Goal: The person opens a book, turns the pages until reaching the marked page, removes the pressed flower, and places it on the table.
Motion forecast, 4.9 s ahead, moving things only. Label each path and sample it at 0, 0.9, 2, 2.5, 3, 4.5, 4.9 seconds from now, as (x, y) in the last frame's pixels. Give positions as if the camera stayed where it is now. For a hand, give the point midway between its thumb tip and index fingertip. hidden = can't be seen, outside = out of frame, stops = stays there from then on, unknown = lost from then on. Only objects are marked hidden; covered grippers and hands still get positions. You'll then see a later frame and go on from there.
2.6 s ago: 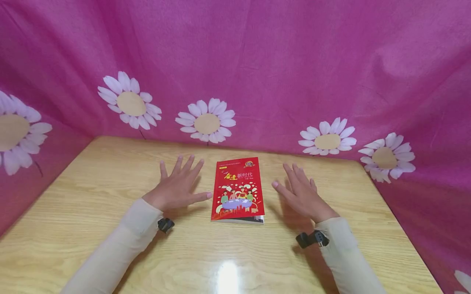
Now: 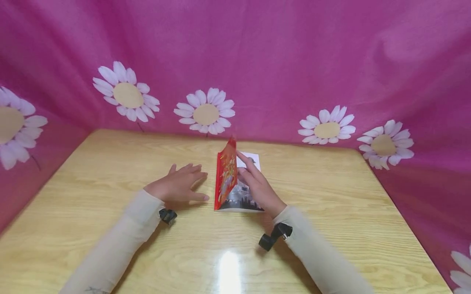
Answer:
red paperback book: (237, 181) (219, 179) (223, 183) (227, 183) (230, 183) stops
left hand: (213, 185) (185, 156) (207, 187) (215, 187) (216, 189) (213, 189) (210, 188)
right hand: (241, 159) (201, 186) (246, 168) (258, 172) (259, 175) (256, 173) (260, 165)

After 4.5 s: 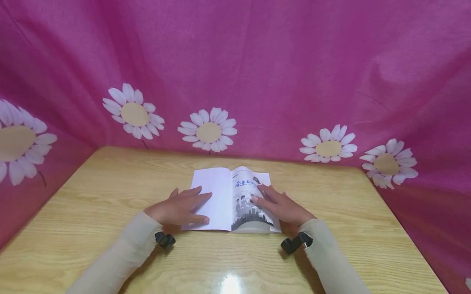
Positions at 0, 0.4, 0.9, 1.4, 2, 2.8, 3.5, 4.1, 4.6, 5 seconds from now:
left hand: (214, 205) (211, 203) (208, 195) (207, 195) (196, 169) (211, 197) (212, 203) (210, 207) (210, 207) unknown
right hand: (258, 189) (261, 180) (256, 179) (240, 194) (227, 208) (221, 217) (253, 193) (260, 197) (257, 195) (259, 187)

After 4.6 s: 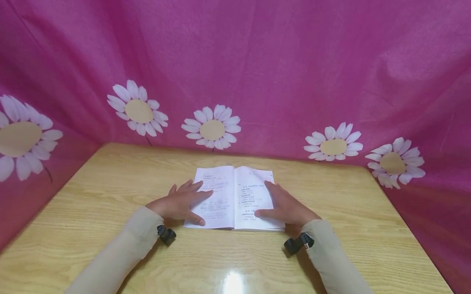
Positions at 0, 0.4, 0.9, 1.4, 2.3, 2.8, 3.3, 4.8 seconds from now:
right hand: (261, 193) (262, 185) (269, 174) (259, 179) (230, 207) (227, 213) (227, 215) (261, 196)

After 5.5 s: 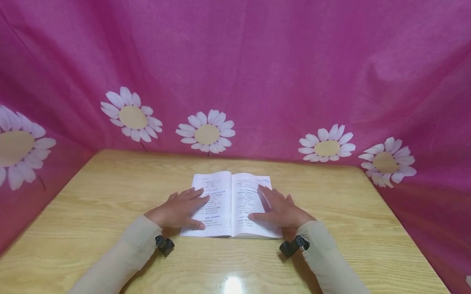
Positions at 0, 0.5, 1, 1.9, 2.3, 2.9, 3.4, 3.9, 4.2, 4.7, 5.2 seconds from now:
right hand: (256, 198) (255, 191) (255, 179) (251, 183) (235, 201) (227, 208) (222, 217) (232, 207) (251, 196) (259, 200) (258, 200)

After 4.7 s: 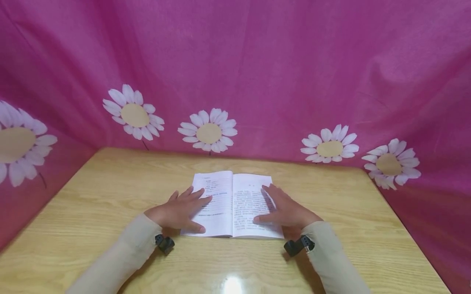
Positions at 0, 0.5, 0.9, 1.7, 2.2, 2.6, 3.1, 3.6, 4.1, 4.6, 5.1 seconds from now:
right hand: (261, 200) (260, 200) (257, 197) (256, 188) (254, 185) (253, 183) (252, 184) (237, 200) (229, 208) (225, 216) (223, 218)

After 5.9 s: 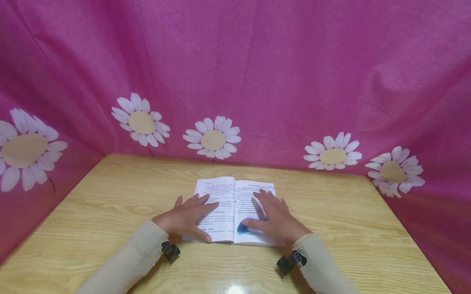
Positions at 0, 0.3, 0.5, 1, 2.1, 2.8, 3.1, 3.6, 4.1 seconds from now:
right hand: (251, 204) (261, 203) (262, 205) (261, 205) (272, 181) (255, 194) (241, 208) (235, 215) (230, 223)

